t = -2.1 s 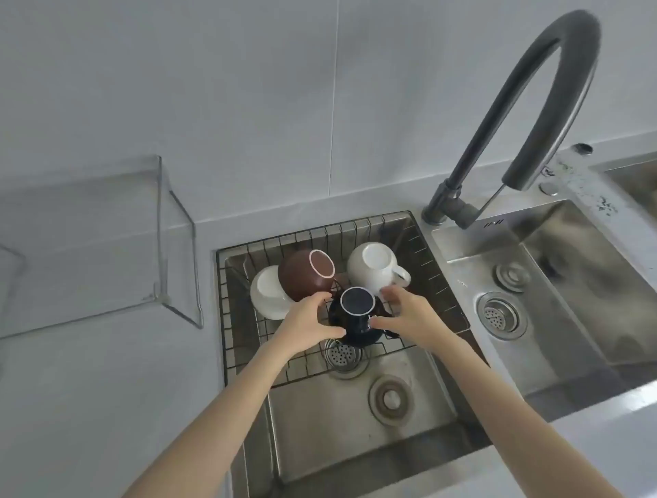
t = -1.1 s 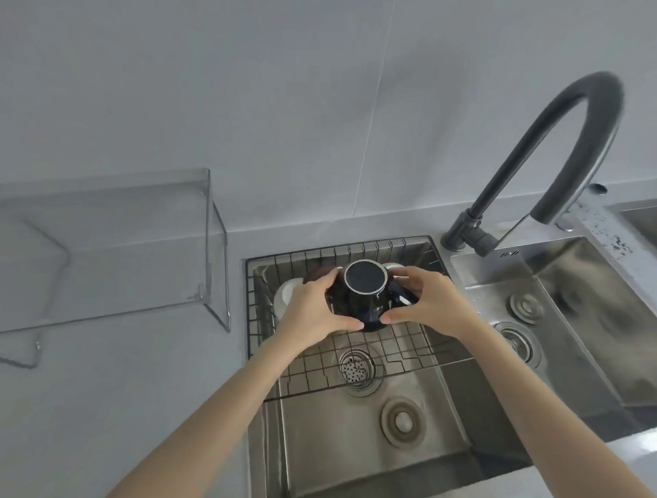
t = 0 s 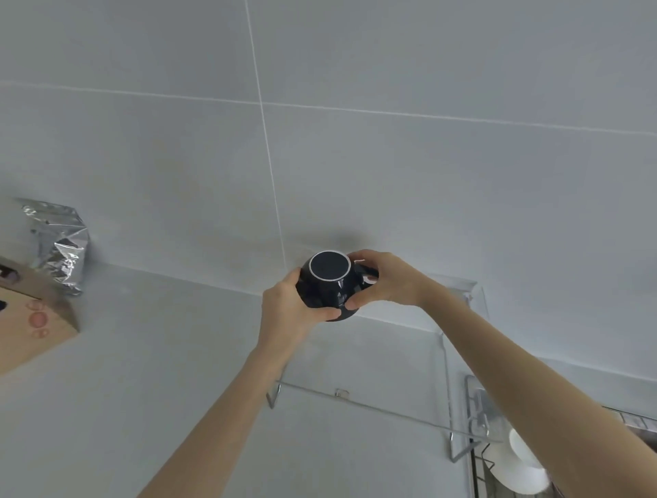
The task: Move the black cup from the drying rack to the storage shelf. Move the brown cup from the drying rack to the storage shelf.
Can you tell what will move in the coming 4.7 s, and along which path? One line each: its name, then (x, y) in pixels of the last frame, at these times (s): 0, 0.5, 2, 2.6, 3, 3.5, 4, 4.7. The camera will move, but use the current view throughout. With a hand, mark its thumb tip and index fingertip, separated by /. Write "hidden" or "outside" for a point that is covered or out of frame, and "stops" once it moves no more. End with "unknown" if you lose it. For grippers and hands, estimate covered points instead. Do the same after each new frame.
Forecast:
brown cup: hidden hidden (603, 474) (576, 463) (613, 381) (438, 290) (429, 301) (429, 302)
left hand: (342, 315)/(320, 272) (334, 313)/(316, 273) outside/(585, 415) (584, 494)/(558, 423) (624, 423)/(591, 338) (450, 324)/(424, 276) (444, 331)/(417, 297) (620, 409)/(561, 323)
right hand: (347, 308)/(341, 264) (339, 305)/(334, 265) outside outside/(596, 469) (648, 435)/(647, 376) (463, 317)/(453, 275) (452, 319)/(441, 281) (585, 350)/(581, 322)

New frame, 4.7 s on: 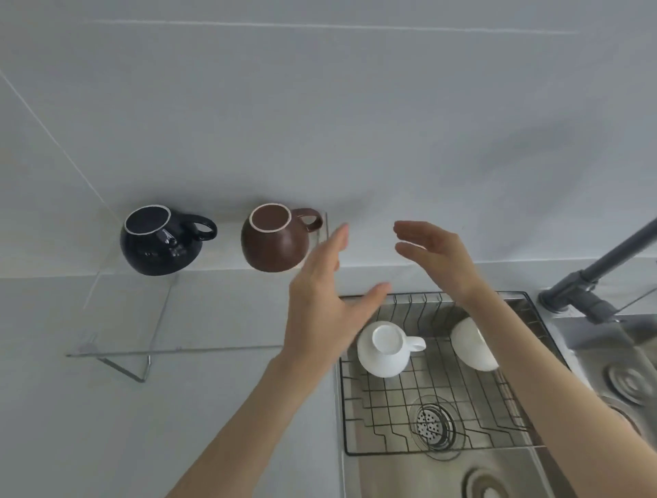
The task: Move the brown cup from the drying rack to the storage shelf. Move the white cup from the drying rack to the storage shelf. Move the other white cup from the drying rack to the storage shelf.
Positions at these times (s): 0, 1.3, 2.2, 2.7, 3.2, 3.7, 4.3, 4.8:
white cup: (384, 348) (409, 328) (152, 298) (149, 300) (149, 305) stops
white cup: (474, 344) (474, 344) (474, 344) (474, 344) (474, 344) (474, 344) (480, 341) (472, 305)
left hand: (390, 286)/(348, 225) (420, 357)/(394, 296) (118, 346)/(124, 267) (103, 342)/(112, 274) (186, 308)/(165, 249) (475, 362)/(450, 316) (480, 367)/(460, 319) (478, 332)/(450, 286)
right hand: (396, 247)/(392, 224) (425, 360)/(419, 304) (129, 336)/(168, 305) (116, 333)/(149, 299) (226, 293)/(240, 243) (501, 332)/(501, 306) (474, 358)/(504, 328) (471, 331)/(493, 281)

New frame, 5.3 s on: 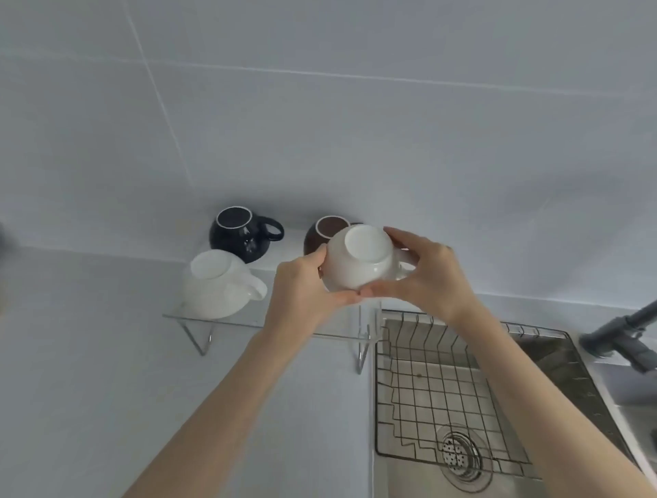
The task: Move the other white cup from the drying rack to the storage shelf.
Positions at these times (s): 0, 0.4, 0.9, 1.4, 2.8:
white cup: (360, 259) (319, 289) (322, 292) (320, 300) (320, 300)
left hand: (371, 299)/(338, 252) (323, 322)/(295, 291) (326, 323)/(302, 288) (311, 224)/(323, 244) (200, 198)/(204, 231)
right hand: (359, 297)/(371, 233) (308, 319)/(327, 260) (314, 321)/(331, 262) (381, 216)/(364, 218) (280, 189)/(281, 204)

